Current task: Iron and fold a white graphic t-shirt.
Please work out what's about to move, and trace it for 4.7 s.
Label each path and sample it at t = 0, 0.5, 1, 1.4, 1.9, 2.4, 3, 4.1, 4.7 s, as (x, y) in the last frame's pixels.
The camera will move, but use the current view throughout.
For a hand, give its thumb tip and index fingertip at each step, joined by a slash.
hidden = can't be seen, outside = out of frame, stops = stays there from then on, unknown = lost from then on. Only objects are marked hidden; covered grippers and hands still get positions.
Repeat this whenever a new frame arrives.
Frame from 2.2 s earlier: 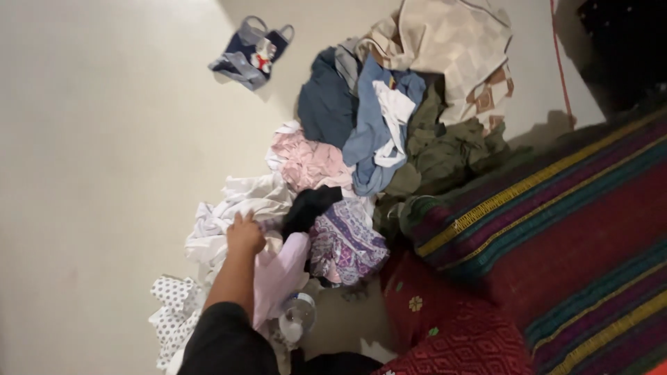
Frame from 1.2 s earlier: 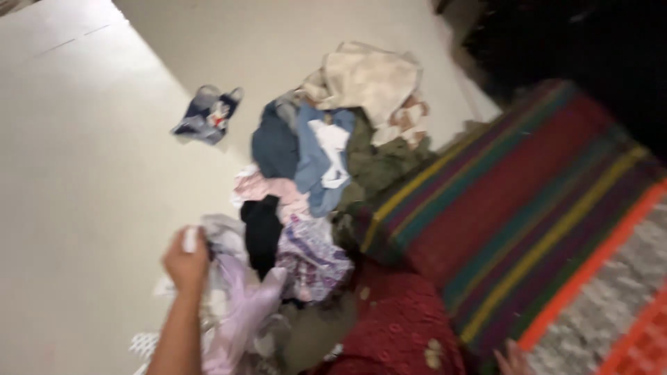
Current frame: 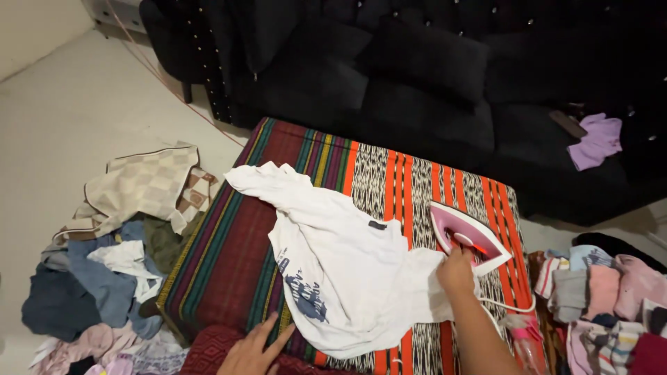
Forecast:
white graphic t-shirt: (339, 266) (348, 257) (324, 296) (323, 345) (316, 344) (310, 332) (327, 332) (290, 295) (291, 297)
pink and white iron: (467, 237) (481, 231) (493, 236) (493, 236) (493, 236) (493, 236) (493, 236) (488, 237) (386, 266)
left hand: (277, 370)/(292, 328) (307, 322)/(315, 302) (276, 343)/(264, 342) (336, 332)/(322, 335) (395, 306)/(383, 317) (255, 304)/(252, 290) (279, 258)/(271, 252) (334, 249)/(334, 228) (315, 231)/(309, 233)
right hand: (445, 260)/(452, 252) (457, 250)/(459, 247) (428, 307)/(443, 301) outside/(445, 374) outside outside (455, 331)/(455, 323) (468, 250)/(472, 239) (367, 257)/(390, 264)

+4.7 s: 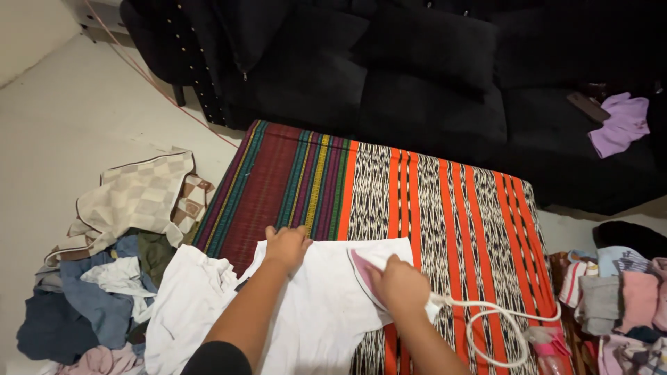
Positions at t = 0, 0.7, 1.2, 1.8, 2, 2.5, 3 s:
white graphic t-shirt: (287, 312) (284, 306) (282, 308) (291, 299) stops
pink and white iron: (388, 281) (361, 260) (363, 276) (405, 252) (402, 267) (385, 245) (381, 250)
right hand: (367, 268)/(392, 275) (346, 249)/(366, 255) (349, 264)/(371, 272) (388, 235)/(408, 246) (387, 252)/(409, 264) (370, 242)/(391, 241) (368, 248)/(385, 249)

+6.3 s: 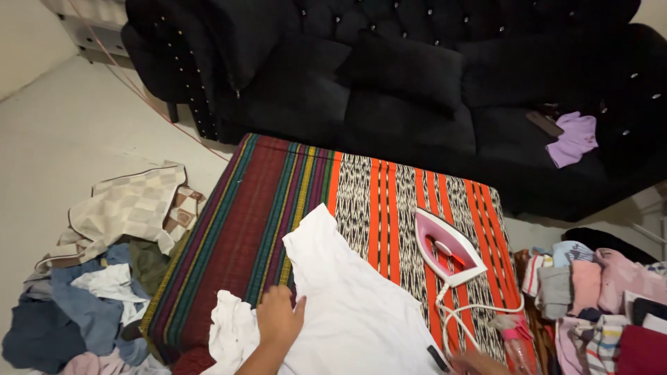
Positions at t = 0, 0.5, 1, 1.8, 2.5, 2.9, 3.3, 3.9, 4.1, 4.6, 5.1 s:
white graphic t-shirt: (339, 318) (334, 315) (325, 302) (316, 286) (319, 292) (328, 287) (322, 287) (311, 289) stops
pink and white iron: (448, 249) (448, 249) (448, 249) (448, 249) (448, 249) (450, 241) (406, 229) (321, 240) (318, 226) (326, 250) (328, 249)
left hand: (302, 297)/(288, 297) (300, 313)/(288, 317) (306, 251)/(293, 252) (293, 232)/(283, 220) (290, 252)/(289, 232) (298, 281)/(290, 285) (293, 283)/(286, 289) (289, 280)/(284, 287) stops

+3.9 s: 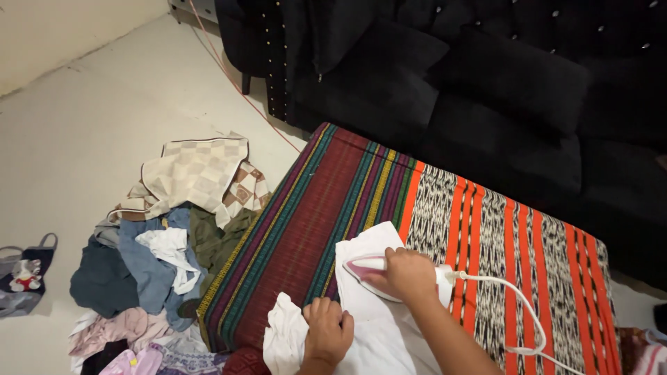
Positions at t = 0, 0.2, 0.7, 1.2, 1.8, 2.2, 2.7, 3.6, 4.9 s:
pink and white iron: (394, 276) (392, 258) (399, 290) (401, 289) (391, 262) (401, 265) (418, 255) (424, 265) (438, 264)
right hand: (365, 278)/(395, 262) (364, 260)/(393, 249) (369, 307)/(388, 284) (372, 309)/(387, 285) (362, 270)/(386, 255) (372, 269)/(398, 259) (389, 241)/(418, 251) (392, 260)/(419, 257) (407, 251)/(435, 254)

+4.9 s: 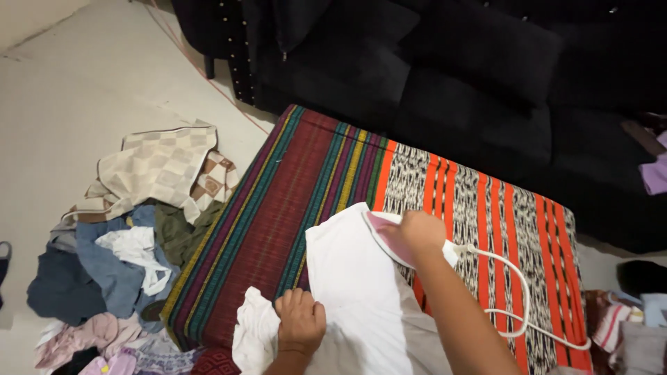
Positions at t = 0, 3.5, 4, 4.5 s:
white graphic t-shirt: (349, 312) hidden (371, 278) (369, 283)
pink and white iron: (409, 240) (589, 292) (600, 319) (600, 319)
right hand: (376, 230)/(405, 230) (531, 298)/(531, 288) (479, 372)/outside (489, 359)/(488, 367)

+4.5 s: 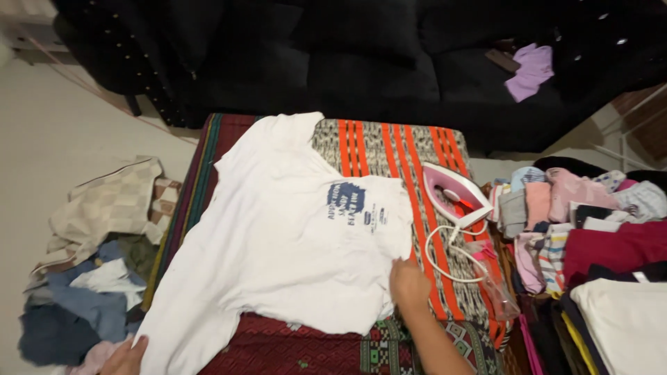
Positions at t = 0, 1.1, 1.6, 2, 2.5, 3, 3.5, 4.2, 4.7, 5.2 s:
white graphic t-shirt: (292, 240) (275, 238) (286, 231) (281, 235) (297, 102) (233, 226) (279, 128) (269, 226) (281, 253) (285, 241)
right hand: (395, 263)/(398, 270) (350, 307)/(368, 292) (349, 318)/(355, 298) (422, 273)/(423, 264) (569, 46)/(581, 23) unknown

